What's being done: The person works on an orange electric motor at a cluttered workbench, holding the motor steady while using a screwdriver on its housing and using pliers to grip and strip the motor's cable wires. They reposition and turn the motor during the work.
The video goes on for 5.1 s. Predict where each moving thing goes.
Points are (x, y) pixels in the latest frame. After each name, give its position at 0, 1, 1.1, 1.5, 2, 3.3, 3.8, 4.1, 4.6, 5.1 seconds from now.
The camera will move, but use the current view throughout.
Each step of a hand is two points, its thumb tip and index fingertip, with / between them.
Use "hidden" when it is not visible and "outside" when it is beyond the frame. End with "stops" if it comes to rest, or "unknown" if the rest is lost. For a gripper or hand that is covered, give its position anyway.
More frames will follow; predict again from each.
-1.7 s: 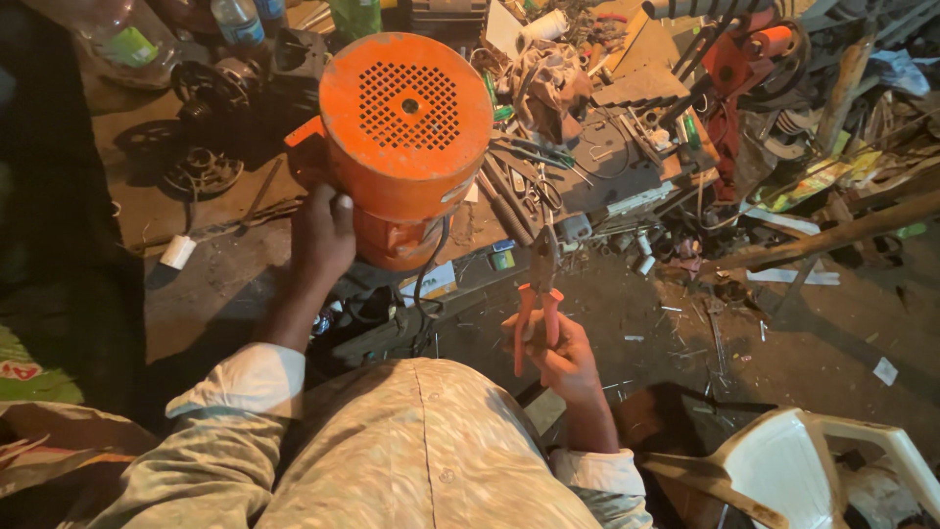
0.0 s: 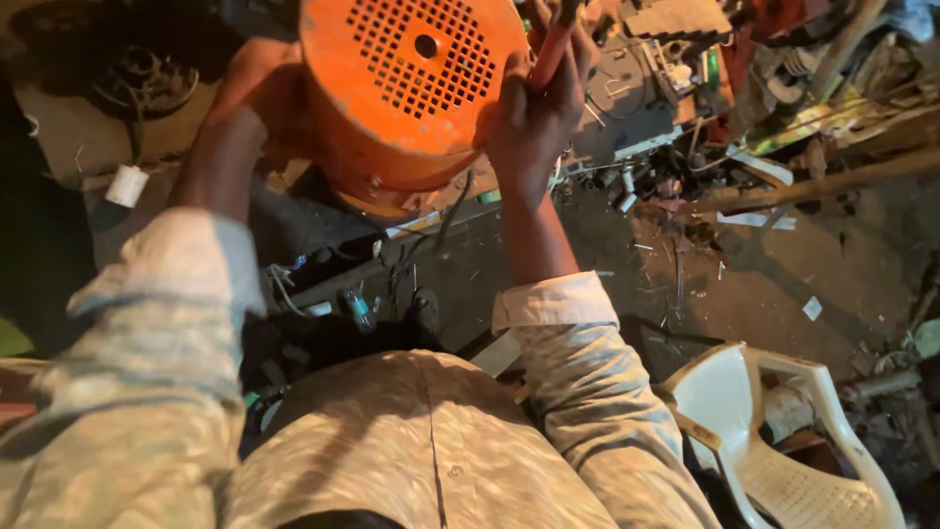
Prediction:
orange electric motor: (411, 88) (346, 90) (370, 88) (393, 84) (398, 81) (397, 87) (403, 83) (399, 82) (397, 81) (395, 92)
red-handled pliers: (555, 44) (563, 55) (563, 55) (507, 233) (494, 225) (491, 225) (483, 226) (483, 242) (485, 223) (481, 229)
left hand: (333, 33)/(320, 75) (285, 149)/(271, 129) (226, 131)/(175, 98) (437, 15)/outside (449, 19)/outside outside outside outside outside outside

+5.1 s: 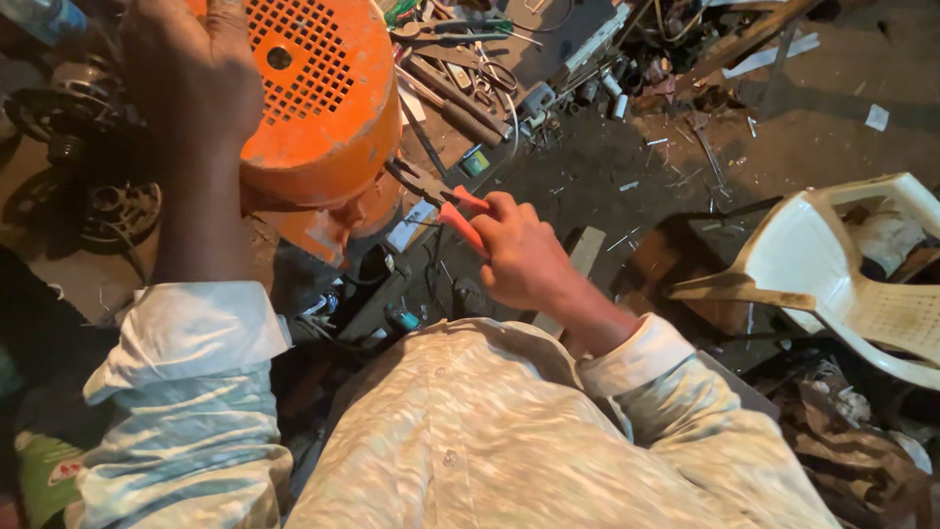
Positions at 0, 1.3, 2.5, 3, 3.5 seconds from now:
orange electric motor: (301, 115) (304, 107) (285, 131) stops
red-handled pliers: (446, 201) (455, 193) (430, 231) (430, 232) (444, 241)
left hand: outside outside (217, 37)/(176, 9) (216, 34)/(180, 39) (207, 34)/(168, 5)
right hand: (489, 263)/(472, 228) (490, 236)/(488, 225) (454, 263)/(443, 235) (451, 260)/(443, 235) (468, 280)/(448, 251)

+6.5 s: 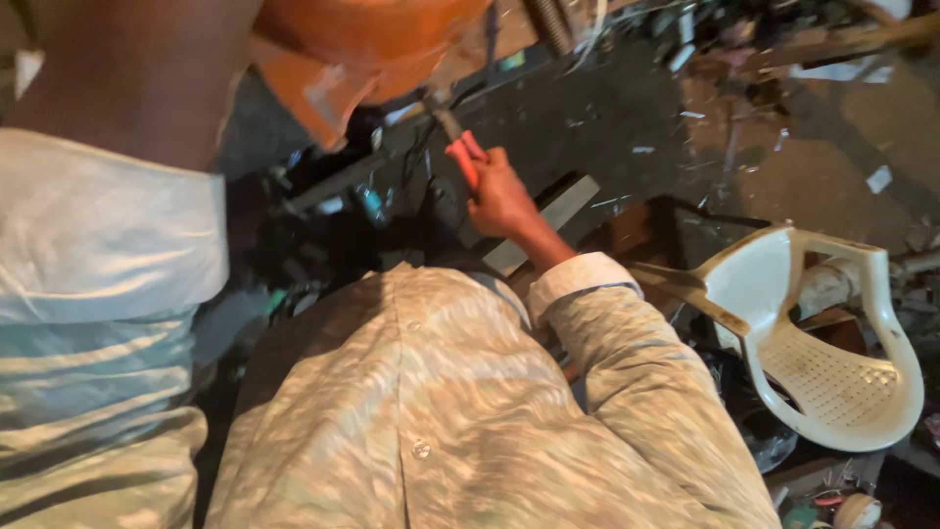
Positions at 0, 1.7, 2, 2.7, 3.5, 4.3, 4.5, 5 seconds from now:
red-handled pliers: (460, 144) (568, 82) (593, 104) (623, 169) (644, 115) (652, 109) (658, 111) (665, 58)
dark grey motor cable: (491, 51) (491, 51) (491, 51) (471, 126) (508, 96) (578, 71) (543, 87) (529, 71)
right hand: (473, 197)/(456, 153) (572, 141)/(554, 97) (591, 160)/(576, 111) (669, 213)/(612, 184) (676, 177)/(608, 112) (664, 180)/(624, 114) (682, 185)/(627, 107) (644, 139)/(637, 78)

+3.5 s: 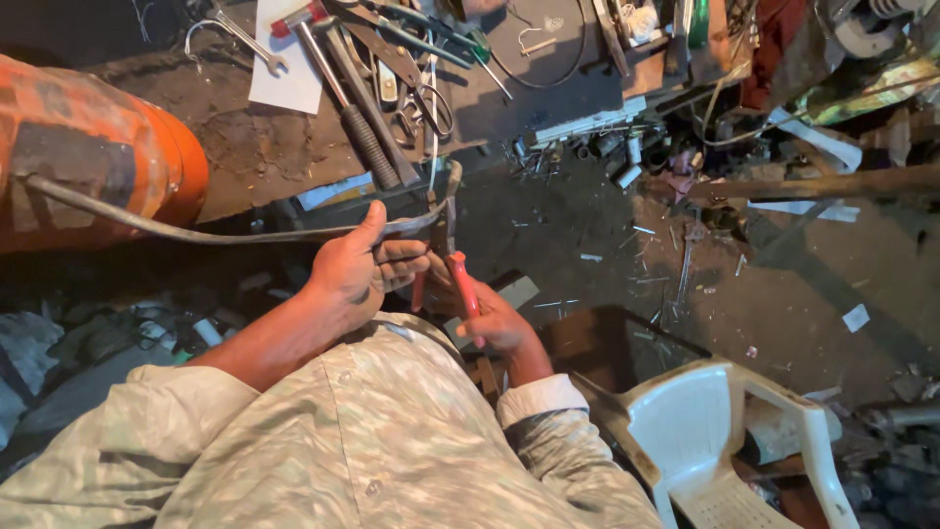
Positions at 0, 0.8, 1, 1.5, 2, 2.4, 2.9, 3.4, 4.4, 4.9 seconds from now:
red-handled pliers: (446, 262) (462, 254) (454, 261) (459, 212) (458, 186) (441, 149) (468, 177) (518, 203) (423, 222) (435, 211)
dark grey motor cable: (250, 238) (232, 256) (241, 255) (268, 224) (263, 210) (254, 213) (178, 226) (217, 260) (185, 303) outside
left hand: (370, 205)/(410, 235) (446, 222)/(435, 202) (437, 214)/(439, 209) (487, 247)/(467, 247) (477, 203)/(447, 190) (466, 155)/(444, 158) (407, 223)/(385, 175) (338, 275)/(335, 274) (312, 227)/(299, 198) outside
right hand: (461, 333)/(422, 250) (466, 330)/(439, 254) (466, 342)/(432, 250) (453, 283)/(451, 222) (417, 222)/(425, 193) (398, 177)/(401, 160) (433, 210)/(445, 191) (499, 259)/(491, 223) (467, 271)/(405, 217) (463, 272)/(416, 205)

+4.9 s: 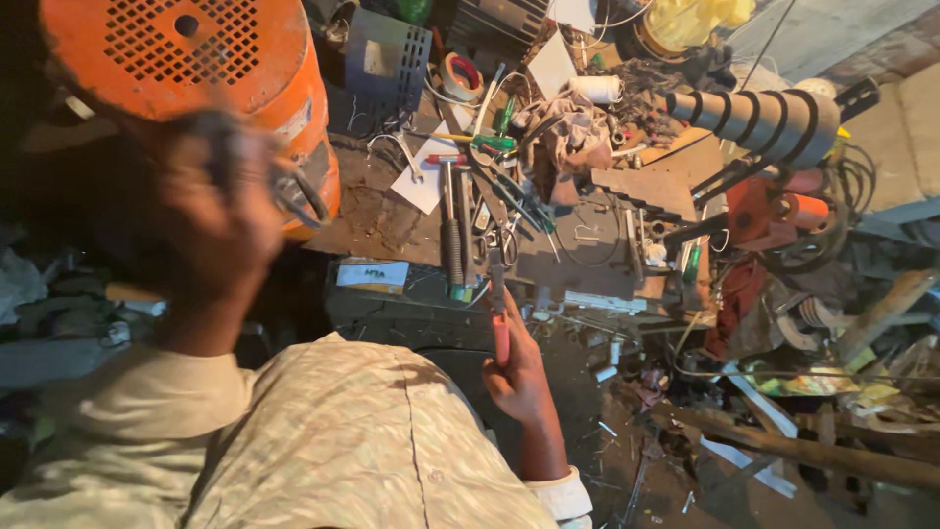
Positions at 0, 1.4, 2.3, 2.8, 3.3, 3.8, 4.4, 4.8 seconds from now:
red-handled pliers: (499, 312) (523, 348) (470, 364) (434, 377) (433, 366) (431, 357) (442, 372) (449, 365)
dark grey motor cable: (279, 173) (459, 234) (352, 268) (347, 278) (341, 282) stops
left hand: (259, 141)/(265, 159) (455, 222)/(461, 241) (427, 303)/(425, 316) (423, 320)/(425, 329) (420, 323)/(427, 331) (417, 316)/(423, 325) (422, 324)/(436, 326) (428, 322)/(444, 320)
right hand: (497, 368)/(492, 300) (506, 403)/(514, 334) (457, 420)/(466, 348) (418, 437)/(432, 363) (425, 391)/(462, 357) (417, 383)/(431, 364) (424, 413)/(438, 358) (435, 394)/(450, 361)

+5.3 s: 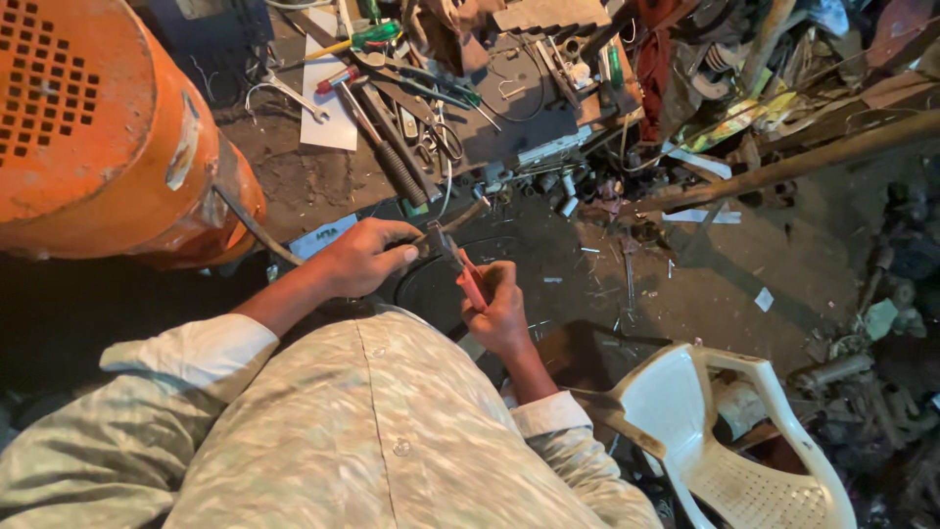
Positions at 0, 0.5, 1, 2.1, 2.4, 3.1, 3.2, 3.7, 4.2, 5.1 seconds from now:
red-handled pliers: (463, 272) (471, 284) (462, 281) (453, 258) (448, 244) (437, 244) (439, 245) (526, 183) (535, 186) (496, 158)
dark grey motor cable: (345, 260) (348, 262) (344, 268) (373, 220) (373, 220) (363, 220) (362, 220) (384, 248) (413, 238) (405, 175)
left hand: (415, 254)/(423, 241) (417, 262)/(440, 245) (412, 264)/(430, 251) (399, 210)/(407, 213) (402, 214)/(416, 215) (393, 215)/(404, 208) (391, 213)/(398, 205) (425, 247)/(409, 260) (441, 239)/(418, 257) (421, 173)/(414, 156)
right hand: (470, 298)/(478, 273) (466, 320)/(463, 281) (463, 316)/(461, 287) (471, 319)/(454, 274) (464, 304)/(448, 252) (447, 283)/(451, 236) (447, 275)/(454, 236) (550, 147)/(558, 130) (565, 160)/(557, 127) (537, 191)/(507, 153)

